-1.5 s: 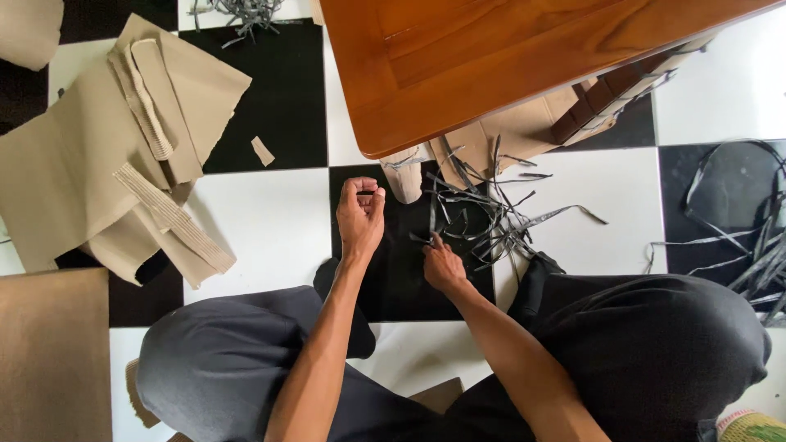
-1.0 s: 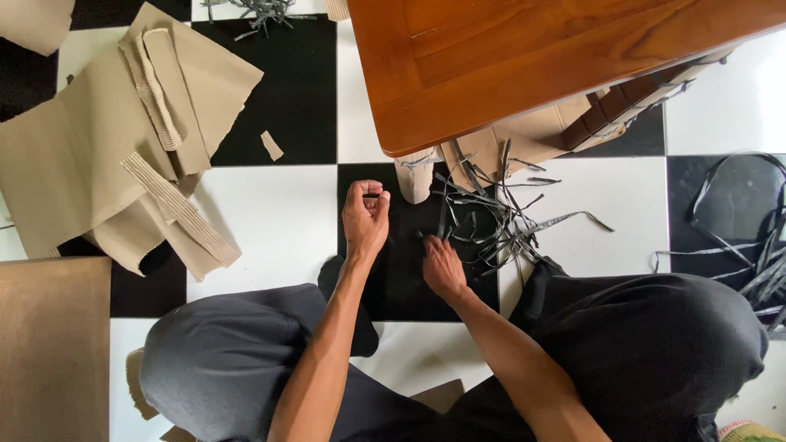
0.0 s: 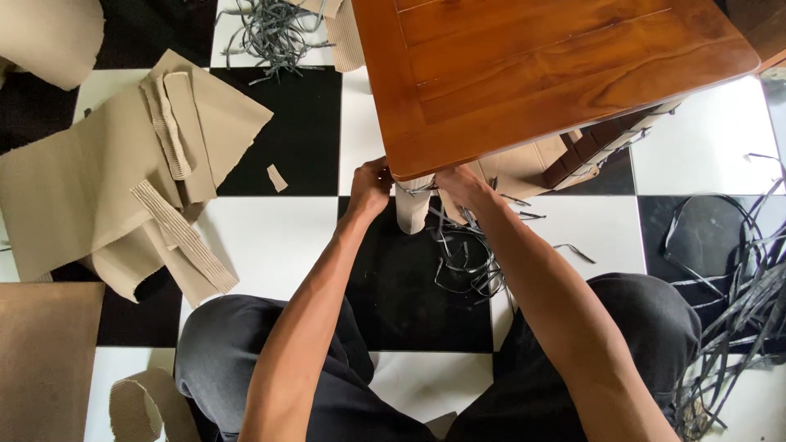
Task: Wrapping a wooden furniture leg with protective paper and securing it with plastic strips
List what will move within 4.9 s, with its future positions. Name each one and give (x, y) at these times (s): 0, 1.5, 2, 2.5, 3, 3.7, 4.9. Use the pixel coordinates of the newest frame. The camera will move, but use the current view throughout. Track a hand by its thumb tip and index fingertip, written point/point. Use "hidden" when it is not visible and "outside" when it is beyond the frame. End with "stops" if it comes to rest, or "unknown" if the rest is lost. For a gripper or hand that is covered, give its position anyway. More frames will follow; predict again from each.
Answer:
short black plastic strip: (426, 187) (405, 186) (405, 210) (413, 221) (414, 226) (417, 216) (421, 214)
left hand: (393, 170)/(404, 168) (390, 203)/(394, 192) (393, 222)/(395, 220) (409, 235)/(409, 234) (418, 237)/(416, 238) (410, 227)/(421, 212) (419, 215)/(418, 219)
right hand: (438, 160)/(437, 154) (452, 206)/(449, 199) (435, 234)/(427, 219) (425, 226)/(420, 220) (419, 228)/(409, 219) (423, 221)/(423, 224) (425, 223)/(425, 225)

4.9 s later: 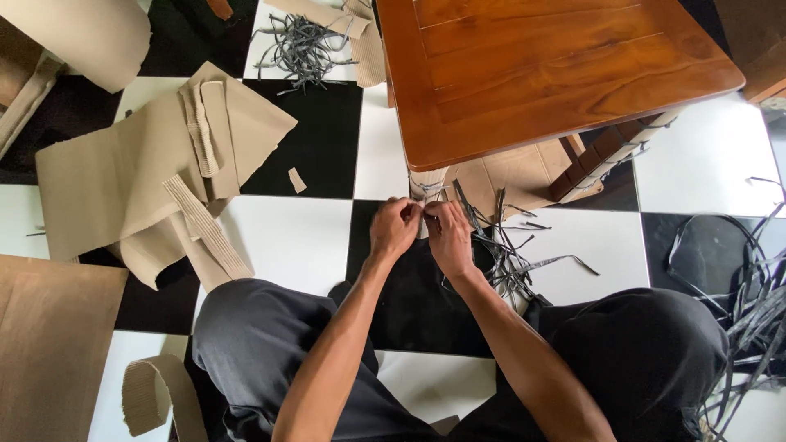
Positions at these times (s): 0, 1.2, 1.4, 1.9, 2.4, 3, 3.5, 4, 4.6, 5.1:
left hand: (420, 207)/(418, 212) (390, 193)/(394, 201) (391, 192)/(395, 199) (398, 188)/(400, 194) (418, 202)/(414, 202) (425, 206)/(422, 202) (419, 206)/(420, 204) stops
right hand: (425, 213)/(425, 213) (440, 199)/(439, 199) (434, 201)/(432, 202) (438, 204)/(429, 208) (431, 207)/(423, 215) (422, 215)/(416, 222) (427, 211)/(429, 204) (428, 214)/(427, 213) (422, 217)/(421, 214) (426, 203)/(429, 204)

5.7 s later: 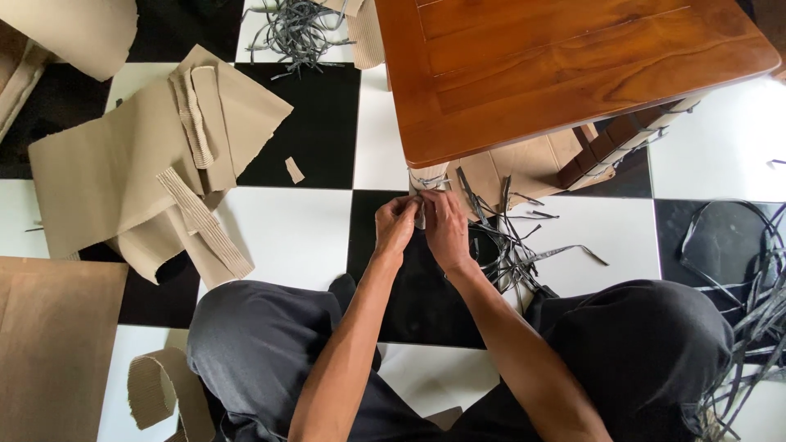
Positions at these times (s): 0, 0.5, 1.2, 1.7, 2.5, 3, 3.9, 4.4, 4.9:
short black plastic strip: hidden hidden hidden hidden hidden hidden (462, 246) (412, 240) (412, 236)
left hand: (420, 199)/(422, 200) (415, 202)/(415, 202) (418, 202)/(418, 196) (414, 197)/(410, 199) (422, 202)/(423, 205) (418, 199)/(420, 202) (413, 221)/(414, 220) (407, 226)/(406, 229) (409, 222)/(410, 224)
right hand: (423, 199)/(422, 195) (420, 205)/(418, 196) (426, 196)/(423, 201) (435, 192)/(430, 202) (430, 217)/(424, 221) (428, 227)/(423, 229) (456, 278)/(461, 258) (417, 250)/(423, 243) (410, 249)/(415, 243)

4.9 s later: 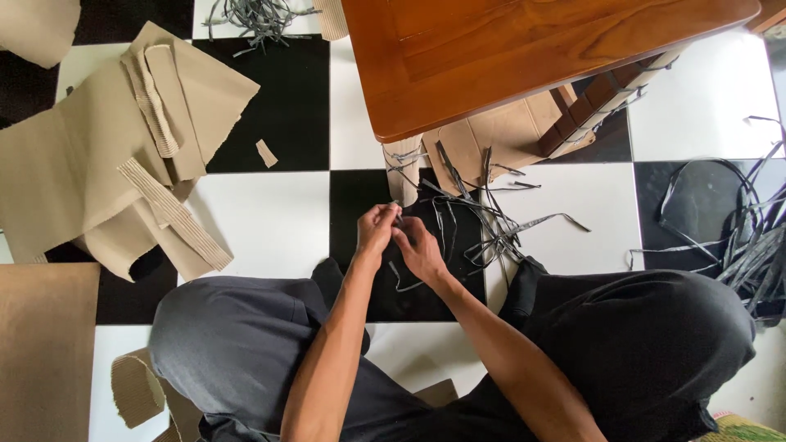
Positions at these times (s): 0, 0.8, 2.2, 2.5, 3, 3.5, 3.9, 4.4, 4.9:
short black plastic strip: (398, 219) (414, 168) (400, 198) (400, 195) (400, 196) (404, 186) (403, 192) stops
left hand: (395, 204)/(396, 205) (378, 154)/(387, 148) (386, 206)/(392, 209) (399, 210)/(400, 214) (400, 215)/(405, 206) (396, 202)/(404, 188) (394, 205)/(395, 194) (400, 197)/(401, 197) (401, 197)/(401, 195)
right hand: (395, 232)/(401, 225) (428, 163)/(422, 151) (408, 200)/(406, 198) (409, 196)/(407, 194) (403, 207)/(399, 199) (406, 204)/(406, 199) (407, 205)/(408, 198) (407, 203)/(408, 199) (407, 210)/(408, 204)

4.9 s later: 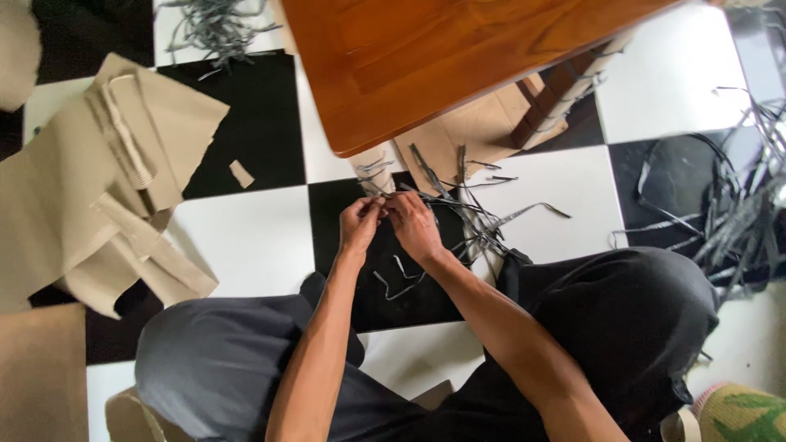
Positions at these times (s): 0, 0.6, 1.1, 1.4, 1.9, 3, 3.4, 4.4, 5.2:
left hand: (382, 200)/(382, 199) (368, 200)/(373, 201) (352, 199)/(355, 202) (342, 196)/(343, 194) (357, 191)/(358, 191) (356, 191)/(353, 192) (354, 190)/(356, 194) (374, 196)/(371, 195) (382, 199)/(378, 197)
right hand: (388, 213)/(387, 208) (394, 211)/(393, 211) (398, 208)/(400, 209) (402, 195)/(402, 200) (407, 187)/(403, 196) (407, 193)/(400, 196) (396, 193)/(392, 195) (388, 202)/(383, 209) (381, 208)/(387, 203)

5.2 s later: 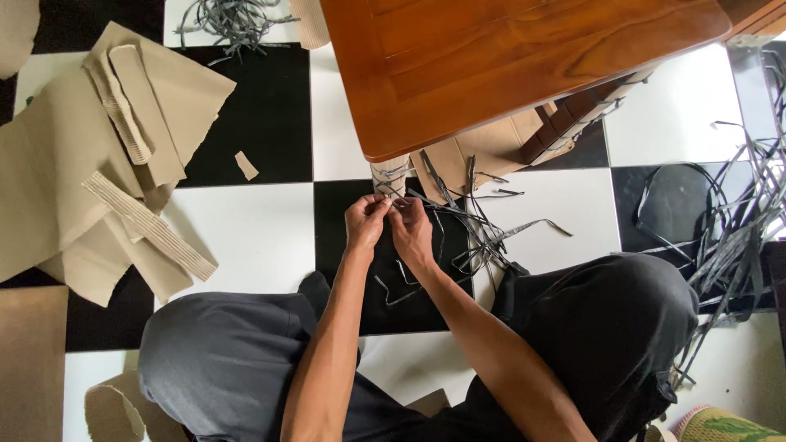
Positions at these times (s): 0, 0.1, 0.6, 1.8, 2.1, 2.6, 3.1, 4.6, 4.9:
short black plastic strip: (393, 198) (392, 196) (392, 199) (401, 201) (408, 204) (425, 192) (418, 189) (396, 186) (396, 185)
left hand: (390, 200)/(386, 197) (391, 200)/(388, 197) (390, 199)/(390, 201) (394, 204)/(391, 204) (399, 209)/(397, 210) (414, 202)/(411, 203) (416, 200)/(416, 208) (391, 192)/(390, 188) (395, 190)/(387, 184)
right hand: (390, 208)/(396, 203) (391, 206)/(394, 201) (394, 207)/(396, 204) (404, 211)/(398, 212) (409, 208)/(404, 210) (421, 214)/(422, 210) (432, 195)/(418, 193) (401, 186)/(400, 191) (402, 184)/(400, 189)

